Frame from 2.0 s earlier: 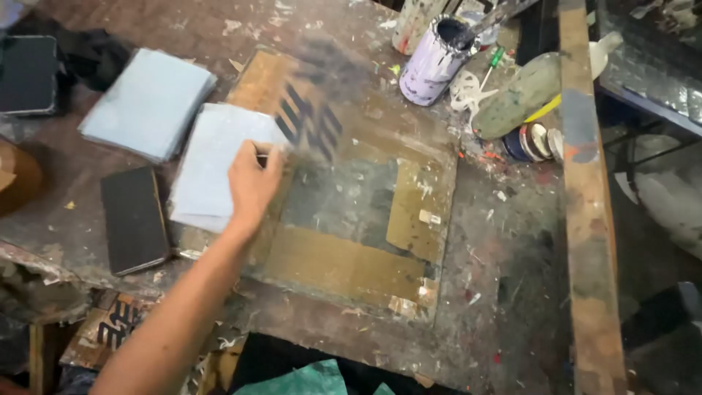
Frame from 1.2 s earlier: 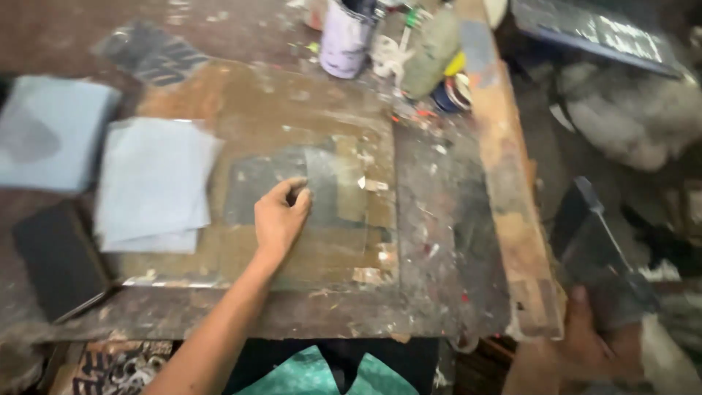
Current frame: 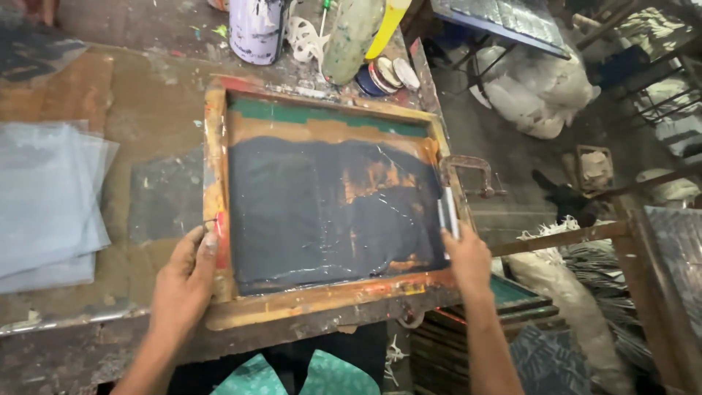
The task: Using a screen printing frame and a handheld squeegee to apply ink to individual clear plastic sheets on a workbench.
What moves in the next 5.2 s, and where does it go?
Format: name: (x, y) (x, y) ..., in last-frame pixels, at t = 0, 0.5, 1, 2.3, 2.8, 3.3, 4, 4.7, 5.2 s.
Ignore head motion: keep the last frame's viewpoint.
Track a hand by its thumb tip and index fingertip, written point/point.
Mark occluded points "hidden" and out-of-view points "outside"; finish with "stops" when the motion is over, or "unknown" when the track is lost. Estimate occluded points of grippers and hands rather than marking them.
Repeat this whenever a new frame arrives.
wooden screen printing frame: (335, 203) (334, 203) (352, 203) (380, 161) hidden hidden (454, 184) (428, 181) (354, 188)
handheld squeegee: (449, 214) (390, 231) (284, 184) (452, 237) hidden hidden (540, 227) (517, 216) (372, 242)
clear plastic sheet: hidden hidden hidden hidden (165, 122) outside outside hidden hidden
clear plastic sheet: hidden hidden hidden hidden hidden (163, 154) (288, 214) (277, 213) hidden
left hand: (209, 240)/(207, 228) (219, 245)/(194, 230) (269, 202)/(262, 181) (344, 269)/(325, 232) (128, 185)/(116, 189) (156, 203)/(152, 183) (342, 295)/(326, 238) (325, 297)/(318, 244) (224, 247)/(225, 213)
right hand: (442, 228)/(450, 222) (404, 244)/(401, 227) (311, 200)/(293, 184) (448, 270)/(450, 243) unknown

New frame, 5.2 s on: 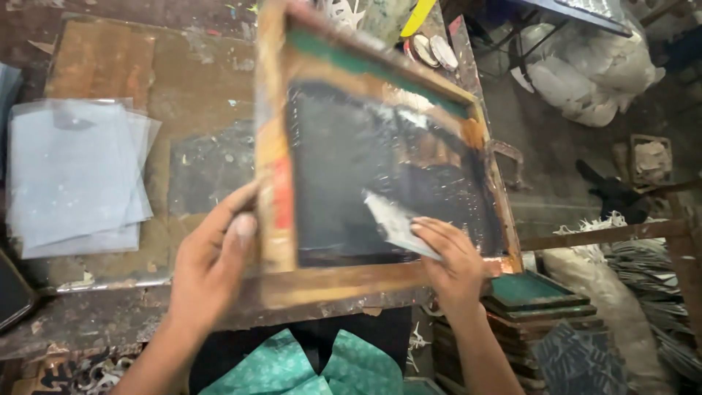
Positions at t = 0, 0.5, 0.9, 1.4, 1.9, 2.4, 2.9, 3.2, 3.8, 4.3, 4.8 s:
wooden screen printing frame: (384, 170) (369, 175) (370, 166) (368, 168) (401, 133) (453, 134) (473, 143) (460, 144) (470, 168) (364, 170) (369, 179)
handheld squeegee: (400, 227) (316, 210) (303, 177) (325, 266) (461, 220) (543, 209) (576, 210) (560, 213) (566, 216) (369, 250) (304, 156)
clear plastic sheet: hidden hidden hidden hidden hidden (195, 128) outside stops
clear plastic sheet: hidden hidden hidden hidden hidden hidden (159, 131) (299, 178) (305, 190) hidden hidden
left hand: (250, 226)/(252, 191) (262, 189)/(251, 172) (292, 203)/(286, 179) (247, 245)/(218, 218) (360, 246)/(337, 206) (151, 171)/(148, 176) (160, 184)/(151, 160) (268, 180)/(265, 167) (361, 302)/(347, 244) (250, 222)/(227, 206) (292, 172)/(284, 152)
right hand: (425, 250)/(421, 226) (343, 219)/(333, 204) (332, 200)/(315, 177) (357, 283)/(336, 259) (458, 251)/(469, 232) (515, 254)/(528, 239) (551, 257)/(565, 241) (544, 249)/(558, 234) (548, 259)/(548, 249) (400, 265)/(384, 240) (326, 175)/(313, 159)

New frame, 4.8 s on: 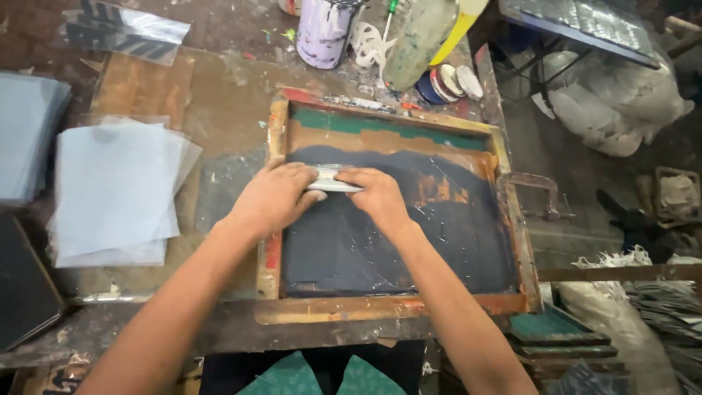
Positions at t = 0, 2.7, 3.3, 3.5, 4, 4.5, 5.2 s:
wooden screen printing frame: (395, 208) (512, 179) (501, 190) (500, 199) (504, 208) (506, 220) (387, 209)
handheld squeegee: (332, 180) (608, 264) (598, 261) (603, 262) (603, 273) (604, 268) (462, 232)
clear plastic sheet: hidden (151, 184) (342, 193) (345, 193) (327, 192) (338, 209) hidden
left hand: (320, 196)/(313, 174) (171, 215)/(167, 198) (307, 198)/(300, 183) (309, 204)/(302, 184) (288, 192)/(301, 183) (379, 305)/(374, 246) (263, 240)/(253, 220)
right hand: (352, 200)/(340, 183) (587, 309)/(591, 287) (572, 292)/(580, 282) (562, 320)/(562, 303) (575, 310)/(581, 287) (587, 308)/(597, 293) (474, 254)/(475, 236)

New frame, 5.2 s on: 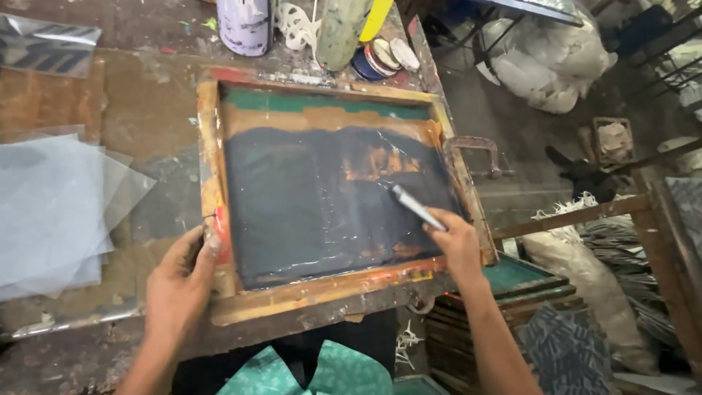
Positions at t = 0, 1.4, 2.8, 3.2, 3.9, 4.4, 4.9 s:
wooden screen printing frame: (338, 195) (353, 189) (518, 124) (511, 146) (498, 158) (484, 171) (355, 183)
handheld squeegee: (417, 207) (312, 289) hidden hidden hidden (574, 199) (355, 262)
clear plastic sheet: hidden hidden (88, 46) outside stops
clear plastic sheet: hidden hidden hidden (161, 157) (292, 191) (293, 207) hidden
left hand: (215, 244)/(204, 227) (227, 268)/(200, 245) (137, 171)/(106, 156) (140, 195)/(137, 177) (331, 235)/(316, 187) (346, 305)/(337, 250) (238, 234)/(228, 217)
right hand: (431, 226)/(430, 209) (344, 304)/(320, 282) (528, 266)/(533, 258) (536, 233)/(539, 227) unknown

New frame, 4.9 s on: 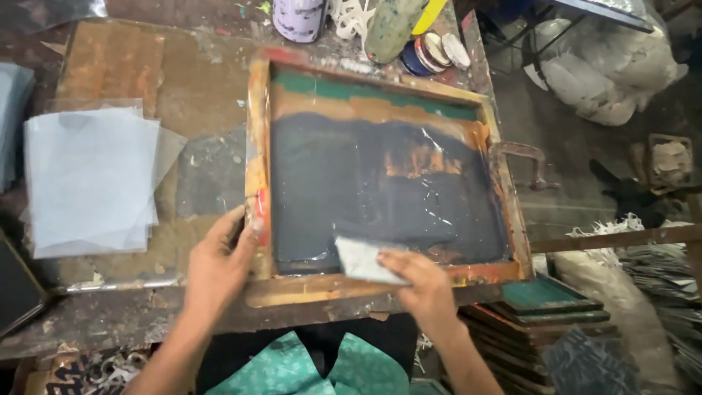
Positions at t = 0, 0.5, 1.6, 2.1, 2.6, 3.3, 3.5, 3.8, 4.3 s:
wooden screen printing frame: (378, 181) (380, 185) (407, 163) hidden hidden (483, 167) (485, 181) (492, 191) (408, 163)
handheld squeegee: (371, 261) (317, 157) (441, 258) hidden hidden (593, 226) (592, 237) (595, 239) (416, 229)
clear plastic sheet: hidden hidden hidden (295, 185) outside stops
clear plastic sheet: hidden hidden hidden hidden (91, 166) (312, 188) (318, 191) (319, 192) hidden
left hand: (258, 223)/(249, 204) (301, 177)/(295, 154) (297, 263)/(286, 220) (248, 211)/(245, 208) (162, 181)/(147, 169) (282, 165)/(276, 153) (295, 186)/(282, 165) (368, 282)/(356, 227) (283, 229)/(281, 185)
right hand: (402, 275)/(381, 256) (343, 180)/(327, 160) (452, 276)/(453, 256) unknown

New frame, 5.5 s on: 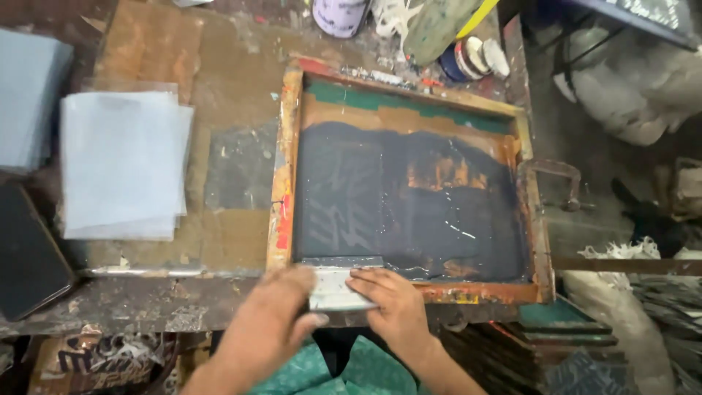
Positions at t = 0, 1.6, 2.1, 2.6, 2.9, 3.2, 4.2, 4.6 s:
wooden screen printing frame: (408, 189) hidden (445, 206) (430, 221) (441, 224) (430, 231) stops
handheld squeegee: (342, 285) hidden (515, 258) (492, 230) (487, 240) (482, 245) (502, 247) (501, 241)
paint-stained plastic bottle: (439, 31) (439, 31) (439, 31) (439, 31) (439, 31) (439, 31) (440, 87) (443, 90)
clear plastic sheet: hidden (312, 147) outside outside outside outside hidden hidden
left hand: (315, 314)/(309, 269) (253, 182)/(247, 186) (318, 236)/(302, 209) (306, 254)/(272, 221) (336, 209)/(311, 168) (427, 80)/(414, 32) (423, 141)/(463, 138) (429, 152)/(467, 151)

